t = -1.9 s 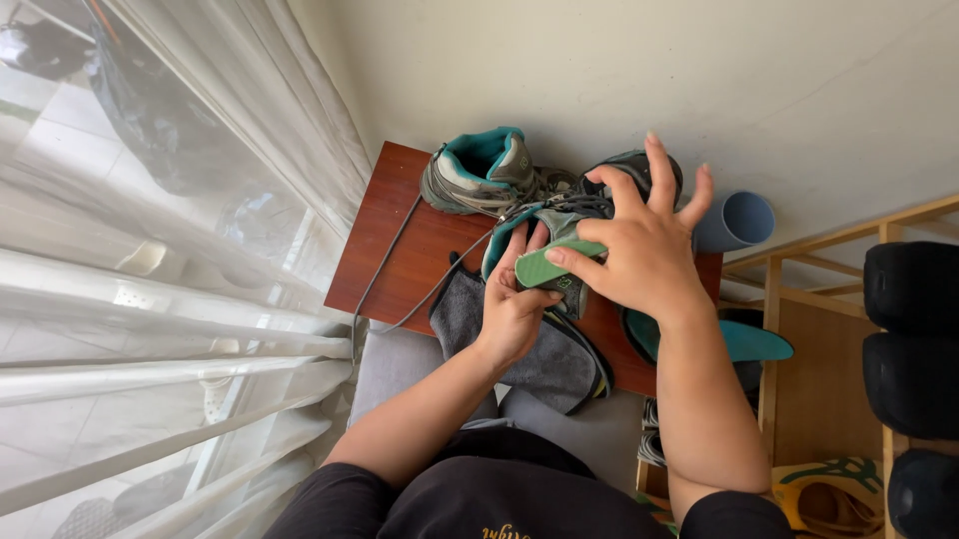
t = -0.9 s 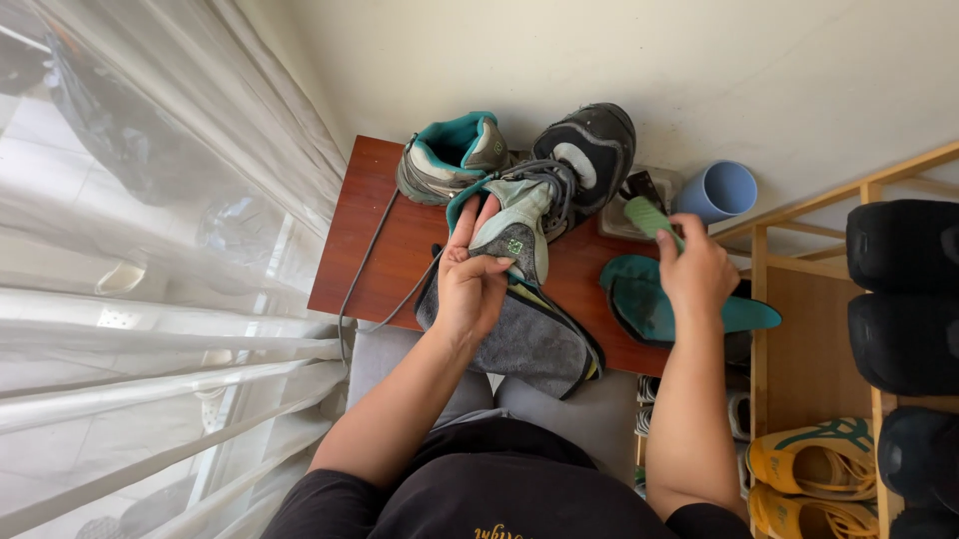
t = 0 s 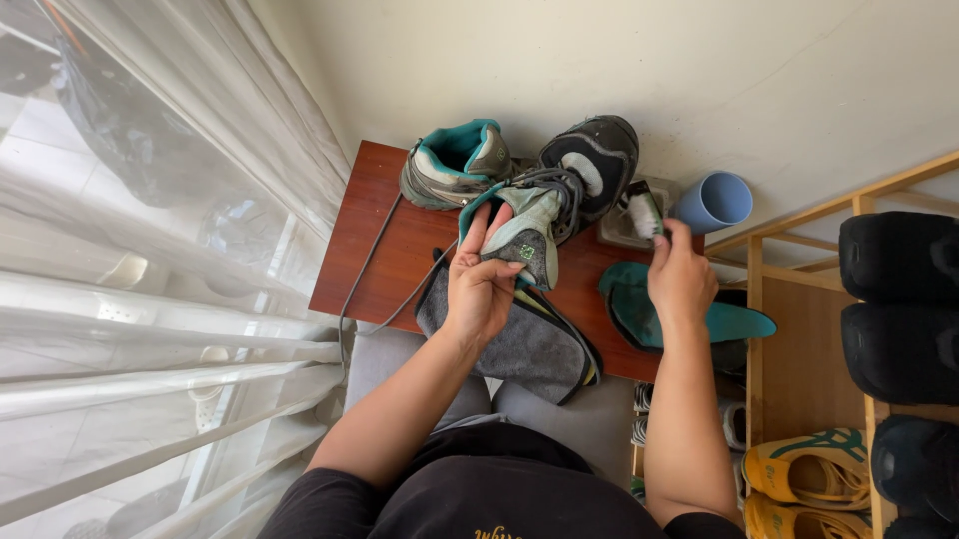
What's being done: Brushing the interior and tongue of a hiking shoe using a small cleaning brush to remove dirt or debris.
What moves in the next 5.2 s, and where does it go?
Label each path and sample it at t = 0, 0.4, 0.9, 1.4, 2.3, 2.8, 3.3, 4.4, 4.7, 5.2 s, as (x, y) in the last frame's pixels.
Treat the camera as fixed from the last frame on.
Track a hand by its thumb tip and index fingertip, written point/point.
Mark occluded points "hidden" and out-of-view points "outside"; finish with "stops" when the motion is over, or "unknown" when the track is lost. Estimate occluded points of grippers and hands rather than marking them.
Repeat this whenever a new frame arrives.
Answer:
green cleaning brush with white bristles: (655, 222) (654, 229) (590, 261) (556, 250) (535, 229) (530, 255) (509, 267) (535, 211) (532, 207) (546, 196)
black and gray hiking shoe with pale green tongue: (554, 192) (554, 192) (553, 190) (541, 187) (520, 183) (525, 183) (521, 203) (536, 187) (533, 184) (524, 179)
left hand: (517, 264)/(486, 202) (516, 265)/(487, 204) (511, 261)/(483, 200) (494, 260)/(471, 204) (469, 272)/(449, 214) (468, 265)/(451, 209) (506, 289)/(450, 222) (498, 229)/(492, 206) (488, 224)/(486, 200) (486, 224)/(487, 198)
right hand: (662, 240)/(668, 227) (658, 244)/(665, 227) (599, 275)/(593, 256) (567, 266)/(561, 249) (545, 247)/(540, 228) (535, 273)/(530, 258) (516, 282)/(513, 273) (541, 214)/(537, 179) (533, 226)/(533, 191) (552, 211)/(555, 180)

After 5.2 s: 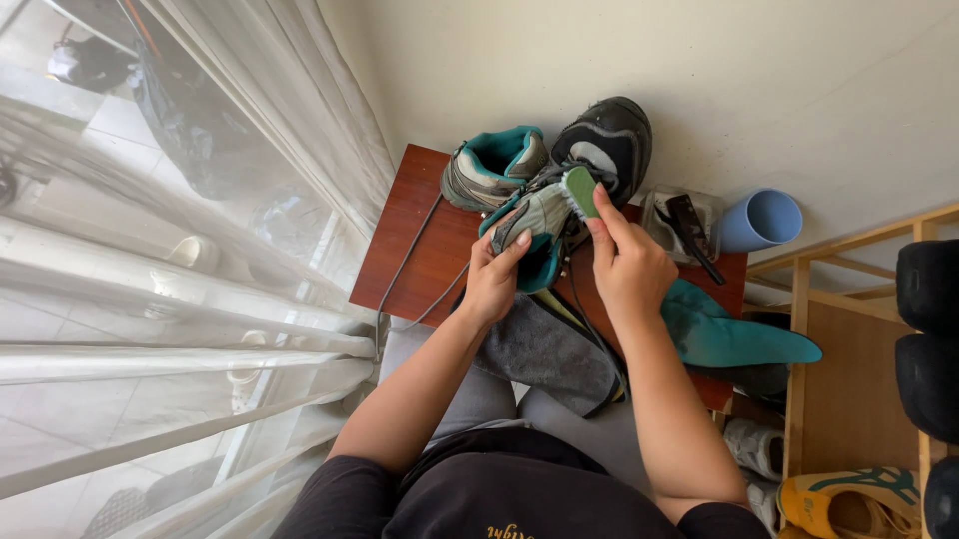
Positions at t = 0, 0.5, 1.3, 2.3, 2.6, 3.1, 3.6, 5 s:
green cleaning brush with white bristles: (589, 204) (547, 234) (591, 206) (727, 216) (675, 233) (674, 234) (686, 235) (706, 157)
black and gray hiking shoe with pale green tongue: (568, 187) (571, 186) (579, 187) (592, 191) (596, 193) (592, 193) (586, 193) (583, 116)
left hand: (528, 229)/(530, 204) (525, 228)/(528, 204) (534, 235)/(536, 207) (529, 221)/(527, 196) (537, 224)/(533, 201) (532, 223)/(529, 201) (525, 220)/(522, 199) (529, 132)/(527, 114)
right hand: (594, 219)/(599, 189) (550, 248)/(552, 222) (595, 220)/(601, 191) (716, 232)/(731, 213) (674, 242)/(679, 227) (680, 236)/(679, 229) (695, 247)/(701, 233) (716, 164)/(711, 159)

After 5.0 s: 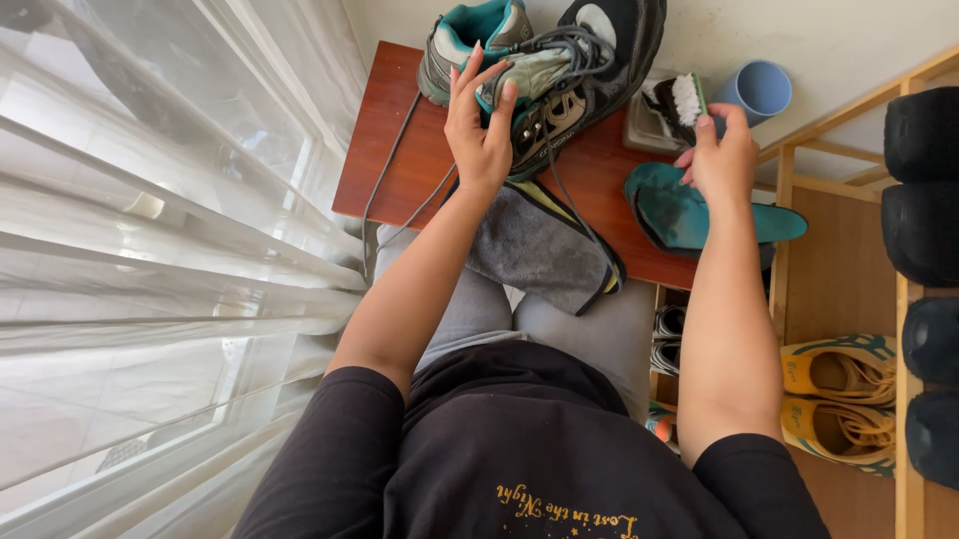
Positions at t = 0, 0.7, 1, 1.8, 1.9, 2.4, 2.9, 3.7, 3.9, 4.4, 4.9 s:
green cleaning brush with white bristles: (697, 111) (645, 175) (607, 168) (554, 200) (571, 189) (607, 158) (568, 194) (569, 196) (611, 155) (562, 202) (597, 173)
black and gray hiking shoe with pale green tongue: (569, 67) (571, 162) (580, 167) (581, 152) (584, 150) stops
left hand: (510, 87)/(508, 66) (514, 184)/(512, 165) (524, 197)/(520, 180) (533, 200)/(523, 178) (528, 200)/(519, 183) (548, 208)/(537, 189) (542, 206)/(531, 186) (540, 210)/(532, 193) (546, 214)/(539, 196) (533, 201)/(524, 185) (547, 208)/(532, 188)
right hand: (708, 118)/(702, 113) (660, 186)/(657, 167) (596, 191)/(606, 168) (556, 217)/(554, 201) (573, 209)/(577, 191) (605, 179)/(615, 156) (563, 210)/(568, 187) (565, 214)/(569, 196) (611, 174)/(621, 154) (559, 220)/(562, 197) (599, 193)/(605, 174)

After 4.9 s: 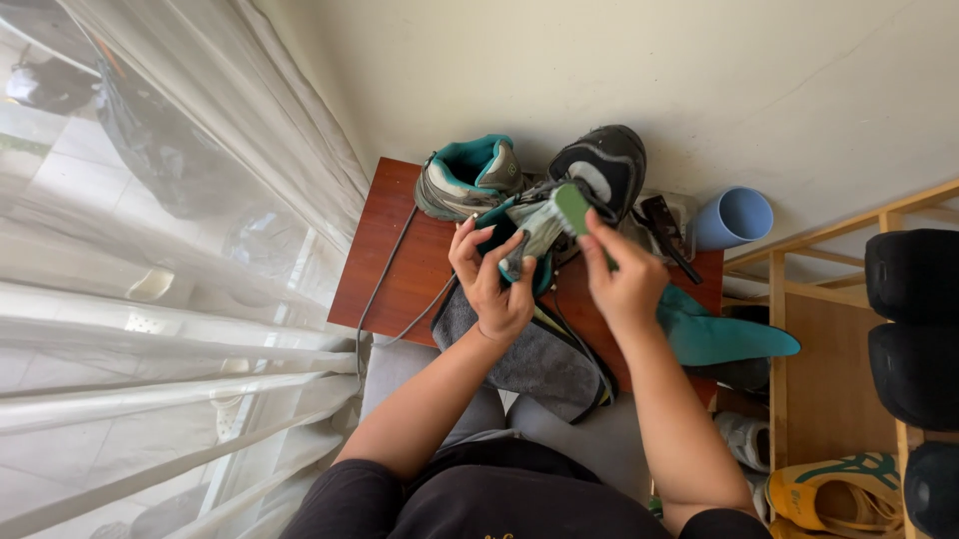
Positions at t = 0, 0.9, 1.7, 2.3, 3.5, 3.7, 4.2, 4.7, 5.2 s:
green cleaning brush with white bristles: (581, 220) (535, 256) (539, 235) (524, 245) (562, 214) (530, 238) (568, 199) (562, 219) (571, 205)
black and gray hiking shoe with pale green tongue: (571, 202) (566, 203) (550, 196) (553, 198) (544, 187) (548, 192) (546, 189) (556, 198) (560, 201)
left hand: (533, 253)/(519, 235) (495, 239)/(497, 225) (471, 227)/(491, 239) (468, 224)/(484, 216) (476, 227)/(499, 238) (473, 227)/(493, 236) (483, 230)/(496, 243) (500, 237)/(508, 233) (512, 241)/(513, 232)
right hand: (584, 239)/(589, 221) (529, 272)/(529, 253) (543, 252)/(543, 236) (530, 262)/(531, 254) (566, 228)/(563, 212) (534, 253)/(533, 238) (575, 216)/(573, 195) (574, 233)/(567, 218) (582, 222)/(577, 204)

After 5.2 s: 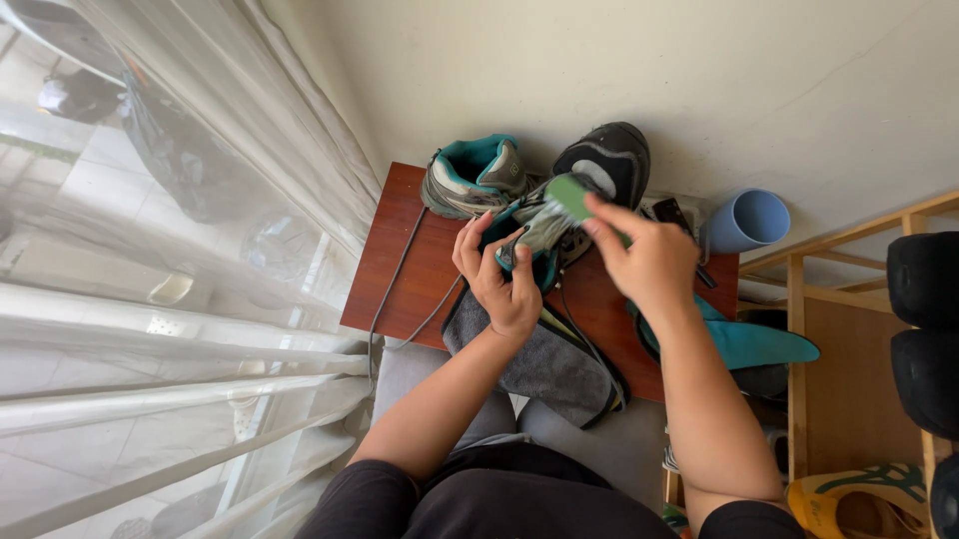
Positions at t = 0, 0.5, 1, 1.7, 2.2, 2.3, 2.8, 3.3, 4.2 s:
green cleaning brush with white bristles: (583, 207) (556, 240) (580, 215) (574, 219) (580, 221) (625, 209) (673, 245) (667, 237) (675, 242)
black and gray hiking shoe with pale green tongue: (571, 202) (568, 196) (560, 190) (562, 191) (558, 189) (555, 190) (556, 192) stops
left hand: (523, 243)/(524, 233) (513, 236)/(513, 228) (529, 238)/(522, 227) (528, 237)/(521, 226) (512, 236)/(508, 223) stops
right hand: (593, 223)/(588, 205) (567, 259)/(562, 237) (589, 233)/(585, 206) (574, 238)/(574, 206) (581, 237)/(582, 207) (628, 227)/(633, 199) (669, 257)/(682, 241) (671, 243)/(680, 236) (687, 264)/(690, 235)

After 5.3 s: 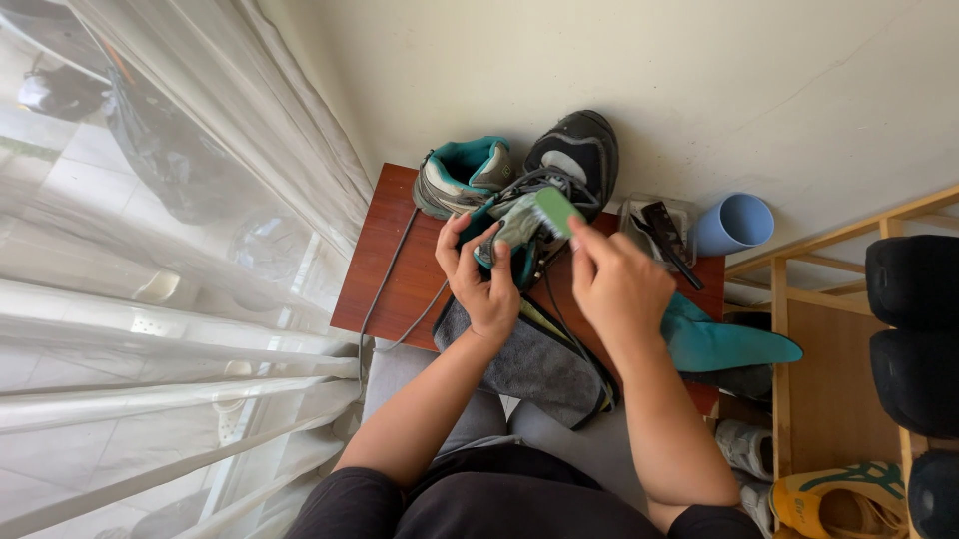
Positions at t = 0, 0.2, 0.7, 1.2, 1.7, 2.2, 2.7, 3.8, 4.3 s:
green cleaning brush with white bristles: (566, 223) (539, 234) (579, 208) (555, 229) (587, 209) (560, 237) (588, 212) (537, 251) (566, 223)
black and gray hiking shoe with pale green tongue: (548, 193) (549, 193) (556, 200) (561, 201) (560, 197) (566, 202) (568, 209) (550, 195) (552, 193)
left hand: (501, 240)/(498, 226) (502, 239)/(499, 225) (516, 241)/(510, 229) (507, 242)/(505, 230) (517, 236)/(516, 226) (521, 242)/(519, 236) (524, 246)/(521, 236) (494, 238)/(491, 226) (490, 232)/(503, 233)
right hand: (576, 243)/(572, 222) (555, 251)/(544, 234) (589, 227)/(584, 207) (565, 249)/(560, 233) (590, 233)/(588, 213) (575, 253)/(569, 236) (604, 230)/(594, 209) (548, 268)/(544, 252) (573, 244)/(571, 228)

